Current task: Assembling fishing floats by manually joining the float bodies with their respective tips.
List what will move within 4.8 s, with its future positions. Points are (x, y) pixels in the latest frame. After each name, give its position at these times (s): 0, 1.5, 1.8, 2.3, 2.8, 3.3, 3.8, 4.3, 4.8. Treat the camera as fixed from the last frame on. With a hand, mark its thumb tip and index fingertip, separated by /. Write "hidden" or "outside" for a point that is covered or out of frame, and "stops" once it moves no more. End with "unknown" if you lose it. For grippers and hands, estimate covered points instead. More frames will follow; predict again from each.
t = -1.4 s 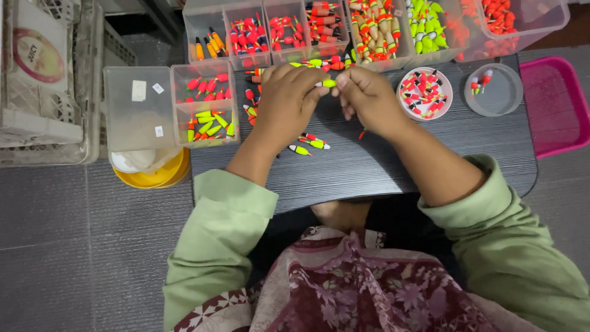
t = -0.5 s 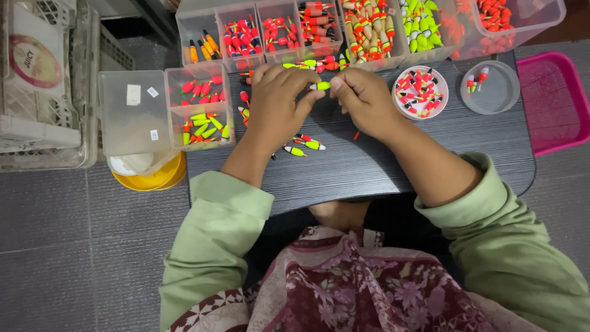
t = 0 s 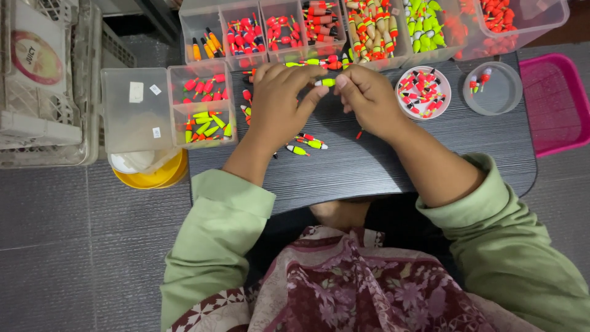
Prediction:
right hand: (343, 76)/(339, 95) (341, 74)/(338, 86) (341, 74)/(337, 82) (341, 74)/(335, 81) (342, 73)/(336, 79) (341, 73)/(336, 79) (340, 75)/(335, 80) (340, 76)/(335, 81) (342, 76)/(337, 91)

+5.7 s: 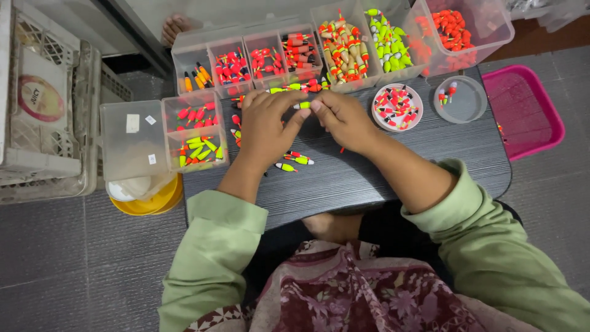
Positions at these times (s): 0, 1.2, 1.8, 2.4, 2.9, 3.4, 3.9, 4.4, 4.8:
yellow float with white end: (303, 105) (403, 46) hidden hidden hidden hidden hidden hidden hidden
yellow float with white end: hidden hidden (288, 110) (298, 101) stops
left hand: (305, 111)/(304, 100) (292, 113)/(292, 86) (282, 115)/(286, 89) (290, 104)/(292, 100) (291, 103)/(290, 101) (293, 102)/(294, 102) (292, 101)/(292, 104) (293, 100)/(293, 108) (295, 101)/(293, 109)
right hand: (317, 102)/(316, 116) (398, 47)/(403, 32) (302, 119)/(298, 106) (303, 104)/(303, 98) (306, 102)/(305, 101) (307, 103)/(305, 101) (306, 104)/(304, 94) (306, 102)/(304, 98) (309, 104)/(306, 98)

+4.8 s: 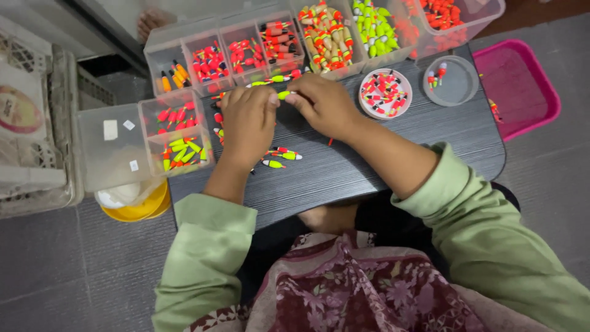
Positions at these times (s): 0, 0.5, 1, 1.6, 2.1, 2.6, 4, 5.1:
round orange float: hidden hidden hidden hidden hidden (267, 112) (285, 103) (284, 103)
left hand: (275, 95)/(275, 103) (277, 95)/(277, 107) (279, 96)/(274, 108) (285, 101)/(275, 91) (267, 122)/(263, 114) (253, 118)/(260, 111) (274, 107)/(273, 105) (274, 102)/(275, 109)
right hand: (290, 97)/(288, 91) (292, 94)/(290, 94) (291, 93)/(295, 110) (299, 84)/(302, 93) (336, 66)/(334, 50) (284, 129)/(273, 118) (287, 109)/(288, 99) (287, 108)/(286, 103)

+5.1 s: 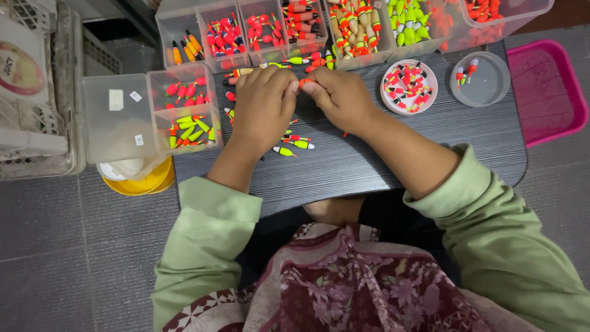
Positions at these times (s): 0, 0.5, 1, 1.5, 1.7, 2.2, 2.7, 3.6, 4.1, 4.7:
slim yellow float with orange band: hidden hidden hidden hidden hidden hidden (297, 87) (311, 80) stops
left hand: (295, 81)/(294, 89) (295, 83)/(295, 87) (295, 80)/(293, 89) (296, 80)/(296, 90) (296, 81)/(295, 91) (297, 79)/(295, 88) (300, 96)/(283, 87) (295, 86)/(295, 82) stops
right hand: (307, 88)/(306, 83) (308, 85)/(306, 79) (304, 92)/(305, 73) (306, 87)/(305, 77) (306, 89)/(304, 77) (304, 88)/(304, 77) outside (321, 83)/(318, 74) (321, 82)/(318, 81) (322, 83)/(318, 70)

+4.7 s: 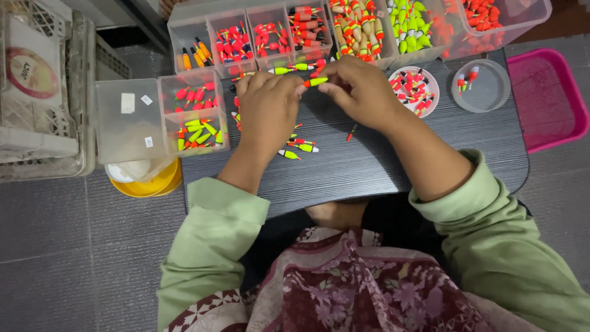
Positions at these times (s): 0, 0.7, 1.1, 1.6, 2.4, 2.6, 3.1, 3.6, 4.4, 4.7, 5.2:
slim yellow float with orange band: (316, 82) (318, 82) (318, 83) (316, 86) (317, 89) (319, 88) (316, 91) (319, 87) (320, 89) (339, 58) hidden
left hand: (301, 89)/(300, 83) (303, 92)/(302, 85) (302, 92)/(302, 86) (306, 92)/(305, 87) (308, 92)/(306, 92) (307, 90)/(305, 90) (309, 89)/(305, 97) (307, 87)/(302, 95) (314, 91)/(308, 93) (314, 90)/(298, 60) (286, 84)/(284, 65)
right hand: (327, 90)/(323, 77) (326, 88)/(327, 76) (326, 91)/(326, 78) (326, 87)/(328, 84) (326, 89)/(325, 88) (325, 89)/(321, 85) (324, 87)/(322, 93) (323, 91)/(321, 90) (329, 83)/(332, 107) (344, 65)/(339, 71) (278, 61)/(269, 52)

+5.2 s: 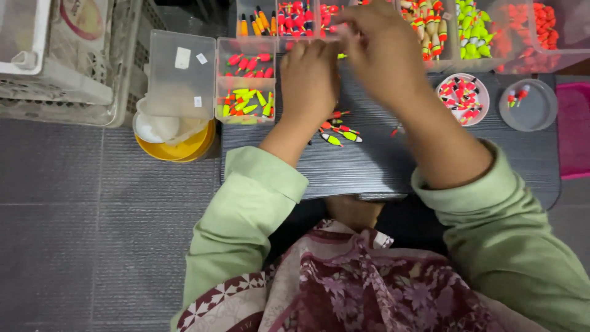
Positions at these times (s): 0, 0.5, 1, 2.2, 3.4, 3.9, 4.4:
small red float: hidden (362, 71) (363, 71) (359, 75) (359, 73) (361, 71) (364, 48)
left hand: (333, 66)/(336, 46) (356, 70)/(352, 58) (360, 72)/(356, 70) (363, 82)/(362, 65) (364, 79)/(363, 67) (365, 77)/(365, 63) (355, 58)/(346, 46)
right hand: (344, 38)/(337, 27) (367, 79)/(368, 67) (368, 78)/(366, 70) (371, 71)/(364, 86) (372, 71)/(364, 85) (371, 71)/(363, 85) (378, 52)/(373, 65)

